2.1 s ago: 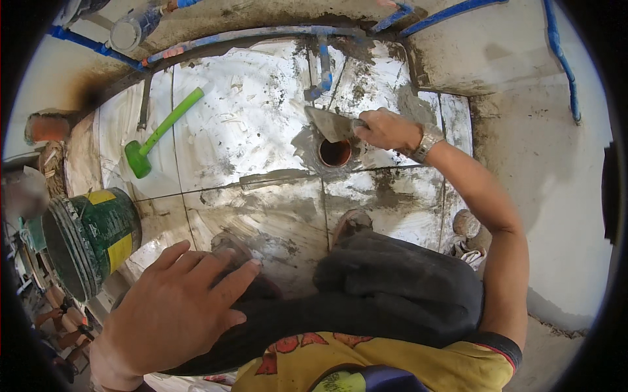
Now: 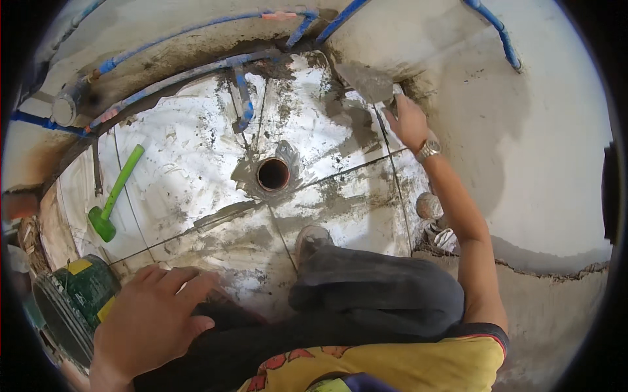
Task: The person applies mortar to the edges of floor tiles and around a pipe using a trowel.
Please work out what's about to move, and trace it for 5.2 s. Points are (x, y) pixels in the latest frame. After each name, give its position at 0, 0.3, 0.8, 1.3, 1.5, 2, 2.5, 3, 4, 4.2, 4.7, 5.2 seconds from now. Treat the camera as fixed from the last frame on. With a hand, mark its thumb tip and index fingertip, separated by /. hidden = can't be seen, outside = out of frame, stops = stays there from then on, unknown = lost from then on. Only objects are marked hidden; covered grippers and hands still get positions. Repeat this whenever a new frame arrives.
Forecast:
metal pointed trowel: (378, 93) (360, 74) (407, 90) (349, 107) (316, 145) (271, 146) (267, 148) (286, 128) (279, 89) (276, 98) (291, 119) (281, 126)
left hand: (210, 330)/(207, 281) (207, 322)/(204, 275) (203, 349)/(197, 299) (203, 350)/(194, 300) (213, 354)/(207, 304) (224, 366)/(216, 321) (223, 373)/(215, 328) (216, 368)/(206, 318) (225, 364)/(215, 315) (225, 366)/(214, 316) (219, 363)/(199, 314) (217, 357)/(203, 308)
right hand: (385, 112)/(394, 102) (384, 81)/(387, 74) (413, 112)/(423, 109) (369, 120)/(374, 116) (333, 153)/(338, 152) (285, 155)/(297, 148) (284, 155)/(294, 148) (297, 137)/(308, 129) (300, 91)/(290, 77) (297, 100)/(290, 86) (310, 122)/(314, 113) (300, 125)/(307, 118)

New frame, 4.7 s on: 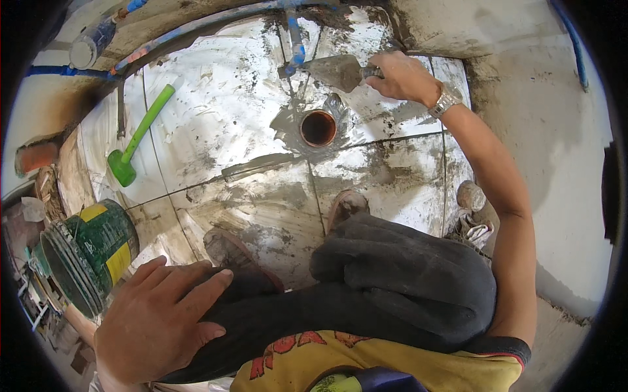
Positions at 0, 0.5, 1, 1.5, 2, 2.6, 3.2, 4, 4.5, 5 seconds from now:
metal pointed trowel: (350, 73) (337, 78) (357, 62) (340, 81) (333, 84) (334, 83) (340, 92) (332, 80) (332, 72) (324, 76)
left hand: (230, 338)/(217, 278) (229, 331)/(222, 273) (234, 335)/(223, 278) (235, 337)/(225, 280) (241, 342)/(231, 283) (240, 345)/(229, 286) (240, 347)/(229, 287) (244, 342)/(233, 285) (240, 349)/(236, 292) (242, 351)/(235, 292)
right hand: (371, 79)/(376, 70) (360, 81)/(367, 74) (388, 76)/(379, 62) (372, 88)/(365, 74) (365, 86)/(353, 81) (367, 87)/(358, 80) (371, 99)/(364, 89) (356, 78)/(348, 62) (354, 61)/(341, 51) (350, 63)/(334, 56)

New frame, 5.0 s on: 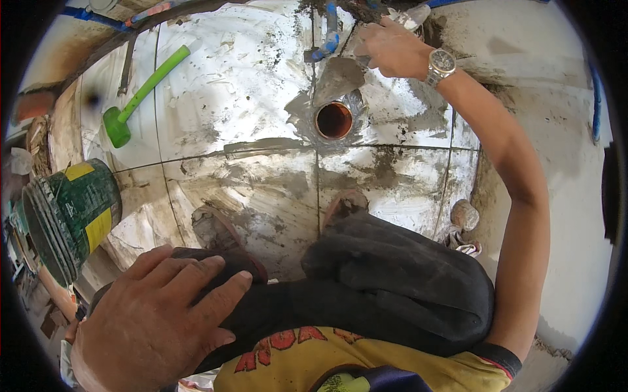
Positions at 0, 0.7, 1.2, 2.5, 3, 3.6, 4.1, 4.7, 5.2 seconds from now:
metal pointed trowel: (350, 71) (361, 69) (362, 74) (365, 80) (364, 78) (364, 81) (366, 75) (360, 84) (377, 74)
left hand: (236, 349)/(235, 284) (234, 348)/(233, 283) (236, 347)/(234, 279) (237, 346)/(236, 279) (238, 346)/(236, 280) (241, 345)/(235, 279) (239, 344)/(235, 277) (248, 345)/(236, 278) (249, 339)/(233, 275)
right hand: (380, 64)/(365, 53) (391, 70)/(380, 53) (391, 73)/(380, 59) (386, 75)/(387, 67) (379, 73)/(387, 68) (387, 79)/(388, 70) (389, 84)/(386, 72) (387, 92)/(382, 77) (402, 92)/(397, 75)

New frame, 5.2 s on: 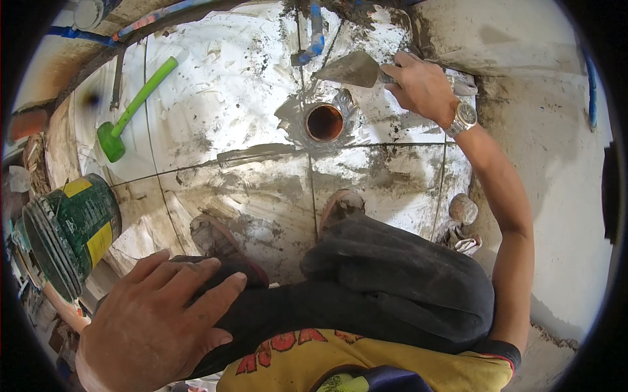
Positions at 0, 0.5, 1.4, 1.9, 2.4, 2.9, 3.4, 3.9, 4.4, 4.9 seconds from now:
metal pointed trowel: (365, 72) (360, 79) (364, 70) (354, 82) (355, 78) (350, 81) (357, 76) (350, 87) (363, 75) (370, 61)
left hand: (247, 345)/(228, 284) (245, 343)/(228, 280) (243, 344)/(229, 277) (241, 346)/(231, 279) (247, 346)/(228, 284) (246, 347)/(230, 283) (247, 348)/(228, 283) (240, 345)/(227, 277) (228, 336)/(221, 271) (221, 328)/(213, 257)
right hand: (391, 89)/(385, 72) (384, 89)/(385, 79) (390, 81)/(390, 71) (380, 90)/(381, 80) (381, 89)/(383, 80) (375, 87)/(378, 79) (380, 88)/(384, 80) (375, 94)/(378, 86) (394, 84)/(390, 75) (393, 76)/(390, 65)

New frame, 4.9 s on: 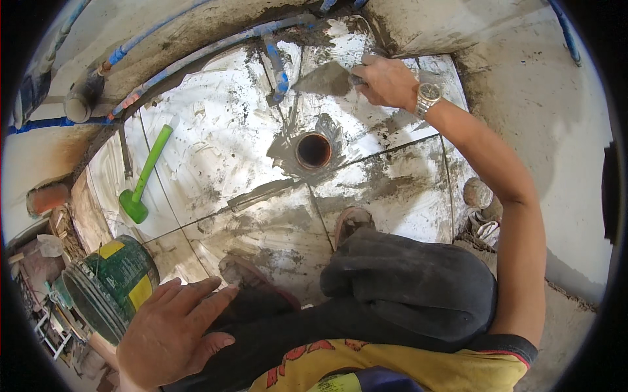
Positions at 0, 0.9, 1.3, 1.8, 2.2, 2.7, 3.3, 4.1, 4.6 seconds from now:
metal pointed trowel: (339, 79) (342, 53) (326, 73) (327, 52) (326, 47) (315, 44) (313, 53) (294, 44) (292, 46)
left hand: (239, 347)/(225, 292) (236, 342)/(229, 292) (239, 344)/(231, 293) (239, 347)/(228, 297) (238, 346)/(229, 297) (207, 351)/(178, 302) (199, 361)/(162, 320) (201, 358)/(161, 314) (202, 359)/(167, 313)
right hand: (364, 86)/(359, 76) (358, 66)/(361, 55) (345, 75)/(351, 70) (345, 58)/(355, 60) (341, 58)/(352, 57) (331, 48)/(341, 48) (318, 56)/(326, 48) (303, 45)/(315, 37) (297, 46)/(309, 39)

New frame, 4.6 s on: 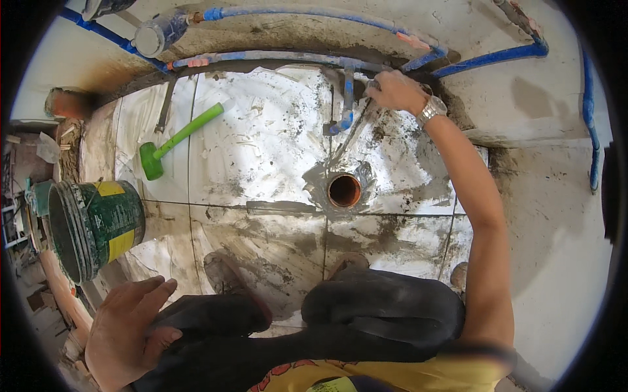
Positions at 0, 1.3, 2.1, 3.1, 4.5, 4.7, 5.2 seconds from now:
metal pointed trowel: (364, 88) (369, 91) (363, 87) (368, 105) (382, 99) (419, 119) (452, 132)
left hand: (182, 340)/(162, 284) (174, 336)/(168, 284) (187, 335)/(173, 280) (185, 341)/(170, 290) (189, 327)/(185, 276) (182, 329)/(179, 280) (208, 300)/(222, 260)
right hand: (369, 90)/(381, 88) (373, 107)/(377, 110) (366, 103)/(368, 102) (379, 107)/(384, 103) (385, 113)/(395, 120) (419, 136)/(427, 145) (453, 171)/(457, 166)

